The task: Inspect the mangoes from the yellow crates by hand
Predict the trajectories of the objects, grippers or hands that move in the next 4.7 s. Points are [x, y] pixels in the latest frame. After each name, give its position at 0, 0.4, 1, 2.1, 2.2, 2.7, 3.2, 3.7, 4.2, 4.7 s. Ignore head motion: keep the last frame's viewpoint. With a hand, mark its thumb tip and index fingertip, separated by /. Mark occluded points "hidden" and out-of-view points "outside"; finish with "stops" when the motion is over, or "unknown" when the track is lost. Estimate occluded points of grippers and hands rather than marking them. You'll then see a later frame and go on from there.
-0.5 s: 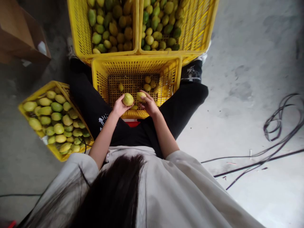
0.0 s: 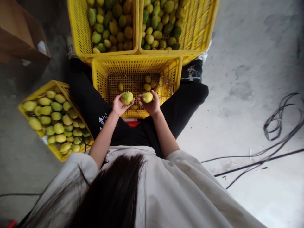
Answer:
right hand: [150, 86]/[144, 92] [149, 89]/[147, 91] stops

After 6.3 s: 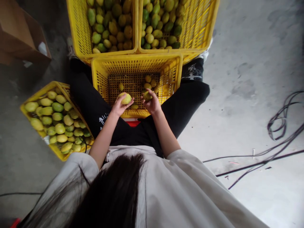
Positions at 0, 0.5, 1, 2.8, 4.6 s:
left hand: [127, 93]/[125, 94] [126, 92]/[124, 94] [119, 92]/[123, 92] unknown

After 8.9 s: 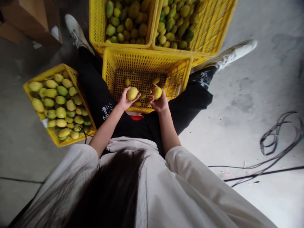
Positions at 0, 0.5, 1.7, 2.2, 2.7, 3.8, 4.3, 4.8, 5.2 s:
left hand: [130, 84]/[135, 86] [131, 83]/[133, 83] [132, 85]/[133, 83] [129, 82]/[135, 87] [138, 88]/[136, 86] [136, 89]/[138, 91] [132, 85]/[136, 89] [138, 87]/[136, 91] [136, 83]/[137, 89]
right hand: [159, 84]/[153, 85] [156, 86]/[152, 86] [156, 85]/[153, 88] [157, 81]/[149, 90] [154, 84]/[153, 88] [153, 84]/[150, 89] [152, 86]/[152, 90] [156, 85]/[152, 84] [154, 87]/[153, 87]

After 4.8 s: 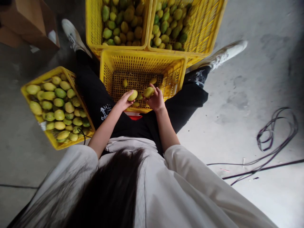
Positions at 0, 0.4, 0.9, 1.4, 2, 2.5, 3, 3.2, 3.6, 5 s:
small yellow mango: [149, 92] [150, 92] [151, 95] [154, 90] [153, 94] [154, 94] [152, 95] [151, 93] [155, 94] [150, 92]
left hand: [136, 88]/[134, 92] [133, 84]/[135, 90] [129, 83]/[133, 90] [136, 88]/[135, 91] [132, 89]/[132, 89] [133, 88]/[133, 90] [129, 87]/[132, 89] [131, 87]/[132, 89] [125, 88]/[132, 90] [133, 89]/[135, 90]
right hand: [153, 85]/[149, 84] [152, 87]/[150, 87] [153, 87]/[153, 87] [157, 86]/[155, 86] [154, 86]/[154, 85] [156, 87]/[153, 88] [153, 86]/[152, 90] [152, 86]/[151, 89] [156, 84]/[151, 87] [154, 85]/[153, 84]

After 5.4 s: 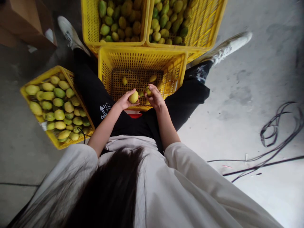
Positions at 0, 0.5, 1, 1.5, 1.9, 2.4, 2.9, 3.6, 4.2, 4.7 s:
yellow mango with dark spots: [133, 97] [129, 90] [129, 90] [126, 91] [127, 88] [125, 92] [129, 92] [128, 94] [130, 93] [130, 90]
small yellow mango: [149, 91] [149, 91] [148, 89] [156, 90] [159, 88] [150, 87] [148, 87] [149, 89] stops
left hand: [135, 85]/[137, 91] [127, 83]/[130, 83] [125, 85]/[128, 83] [121, 84]/[126, 84] [124, 82]/[127, 83] [123, 80]/[124, 86] [127, 85]/[129, 85] [131, 83]/[130, 86] [130, 83]/[132, 87] [131, 82]/[130, 85]
right hand: [148, 84]/[151, 85] [149, 84]/[152, 86] [150, 84]/[151, 81] [160, 79]/[153, 86] [163, 84]/[161, 86] [154, 81]/[152, 78] [152, 80]/[152, 84] [151, 83]/[150, 84] [149, 83]/[151, 83] [150, 82]/[148, 84]

